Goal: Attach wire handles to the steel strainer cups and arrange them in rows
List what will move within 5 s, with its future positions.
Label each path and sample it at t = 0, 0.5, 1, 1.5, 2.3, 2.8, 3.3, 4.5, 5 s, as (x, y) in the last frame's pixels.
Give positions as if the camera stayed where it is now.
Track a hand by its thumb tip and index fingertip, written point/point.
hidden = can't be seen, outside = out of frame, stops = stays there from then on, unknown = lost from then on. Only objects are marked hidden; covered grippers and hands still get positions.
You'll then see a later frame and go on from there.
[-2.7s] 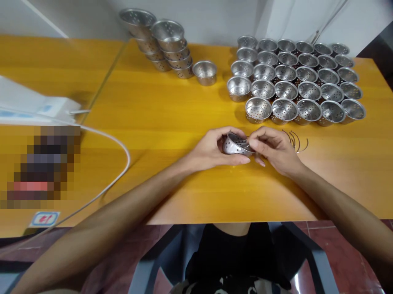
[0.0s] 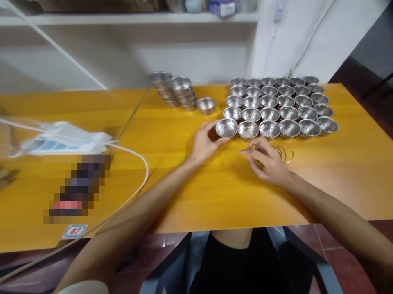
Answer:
perforated steel strainer cup: (181, 85) (181, 85) (181, 85) (181, 85) (190, 86) (235, 158) (232, 160) (236, 170) (237, 169)
curved wire handle: hidden hidden hidden hidden hidden (263, 160) (260, 158) (243, 157) (244, 156)
left hand: (231, 137)/(222, 121) (234, 139)/(222, 121) (235, 140)/(221, 119) (190, 100)/(180, 92) (185, 94)/(181, 94) (235, 172)/(227, 164) (230, 173)/(234, 141) (226, 180)/(241, 157) (229, 181)/(241, 158)
right hand: (250, 156)/(238, 154) (245, 165)/(236, 169) (246, 161)/(239, 162) (251, 154)/(243, 152) (265, 153)/(259, 154) (270, 160)/(270, 163) (268, 163)/(265, 164) (247, 157)/(245, 161) (249, 156)/(246, 160)

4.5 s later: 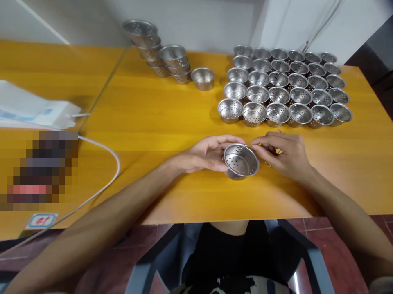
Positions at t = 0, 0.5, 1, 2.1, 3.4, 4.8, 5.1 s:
perforated steel strainer cup: (241, 161) (242, 160) (242, 161) (235, 156) (237, 153) (248, 162) (248, 162)
curved wire handle: (248, 145) (249, 145) (249, 145) (241, 151) (243, 149) (249, 160) (248, 159)
left hand: (228, 172)/(245, 146) (232, 173)/(245, 146) (240, 178)/(247, 153) (239, 173)/(244, 151) (239, 173)/(243, 143) (243, 164)/(257, 143) (246, 166)/(258, 143)
right hand: (253, 146)/(249, 150) (255, 145)/(251, 150) (253, 145)/(249, 148) (240, 159)/(249, 159) (243, 153)/(246, 152) (236, 156)/(253, 145) (234, 160)/(252, 145)

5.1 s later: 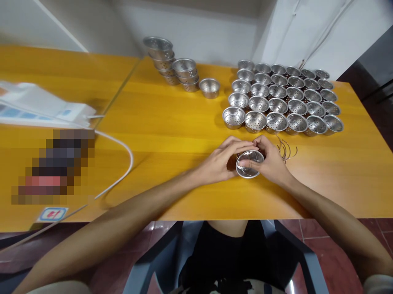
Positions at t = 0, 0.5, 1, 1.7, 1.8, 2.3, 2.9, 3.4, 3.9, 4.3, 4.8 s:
perforated steel strainer cup: (249, 164) (247, 161) (246, 158) (227, 61) (224, 63) (226, 66) (230, 67) stops
perforated steel strainer cup: (209, 88) (209, 88) (209, 88) (209, 88) (209, 88) (209, 88) (209, 88) (213, 111) (237, 155) (231, 149) (231, 148)
curved wire handle: hidden hidden hidden hidden hidden hidden hidden hidden (271, 140) (255, 144) (251, 143)
left hand: (246, 169)/(258, 148) (246, 169)/(254, 144) (243, 167)/(251, 143) (247, 60)/(232, 52) (245, 60)/(224, 60) (240, 74)/(222, 66) (239, 74)/(225, 56) (214, 115)/(215, 106) (244, 169)/(251, 142) (240, 169)/(242, 132) (241, 169)/(242, 134)
right hand: (236, 163)/(253, 150) (242, 160)/(251, 147) (252, 157)/(246, 144) (252, 156)/(243, 150) (252, 155)/(244, 151) (249, 159)/(239, 155) (260, 152)/(248, 151) (289, 163)/(281, 160) (275, 142)/(270, 144) (261, 137)/(262, 138) (260, 142)/(257, 143)

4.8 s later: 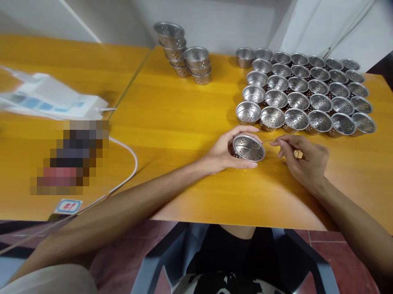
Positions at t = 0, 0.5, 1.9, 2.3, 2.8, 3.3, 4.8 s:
perforated steel strainer cup: (248, 149) (248, 152) (250, 161) (250, 163) (250, 165) (249, 161) (252, 157)
curved wire handle: (268, 142) (261, 141) (261, 144) (265, 143) (260, 151) (260, 150) (260, 154)
left hand: (257, 172)/(258, 131) (261, 173)/(261, 135) (254, 173)/(258, 153) (253, 178)/(262, 153) (256, 182)/(263, 156) (259, 181)/(259, 155) (258, 179)/(261, 146)
right hand: (279, 142)/(275, 143) (276, 143)/(270, 144) (267, 149)/(261, 150) (285, 134)/(272, 118) (263, 149)/(261, 147) (269, 151)/(256, 148) (258, 158)/(269, 171)

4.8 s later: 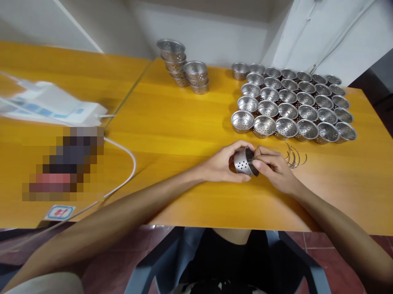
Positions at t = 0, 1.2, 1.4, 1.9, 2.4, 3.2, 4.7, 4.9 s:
perforated steel strainer cup: (245, 162) (245, 163) (245, 163) (246, 162) (248, 168) (252, 171) (230, 71) (231, 74)
curved wire handle: (253, 159) (252, 161) (253, 161) (249, 161) (249, 164) (254, 170) hidden hidden
left hand: (251, 183)/(254, 152) (251, 183)/(254, 154) (251, 184)/(254, 154) (250, 182)/(254, 149) (248, 184)/(258, 151) (255, 175)/(268, 158) (210, 122)/(205, 103) (212, 125)/(207, 103)
right hand: (251, 163)/(261, 176) (250, 165)/(262, 178) (249, 166)/(263, 178) (255, 157)/(252, 159) (250, 157)/(257, 155) (250, 165)/(259, 155) (234, 79)/(234, 71) (235, 81)/(235, 75)

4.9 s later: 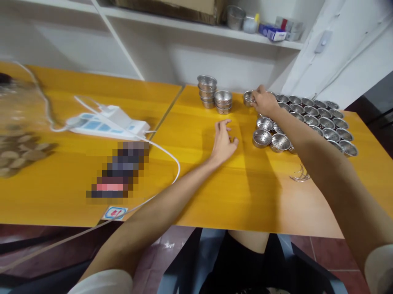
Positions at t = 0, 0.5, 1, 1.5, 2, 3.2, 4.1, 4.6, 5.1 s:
perforated steel strainer cup: (249, 99) (252, 105) (251, 102) (255, 104) stops
perforated steel strainer cup: (223, 98) (223, 98) (223, 98) (223, 98) hidden (258, 151) (268, 163) (274, 173) (274, 175)
curved wire handle: hidden hidden hidden hidden hidden hidden (283, 162) (288, 180) (284, 182)
left hand: (233, 139)/(231, 122) (234, 141)/(233, 124) (235, 141)/(235, 125) (231, 139)/(231, 125) (230, 139)/(230, 126) (263, 165)/(256, 138) (272, 181)/(270, 157) (278, 191)/(275, 173) (282, 193)/(271, 175)
right hand: (252, 104)/(252, 100) (251, 108)/(252, 102) (242, 102)/(248, 94) (221, 100)/(227, 102) unknown

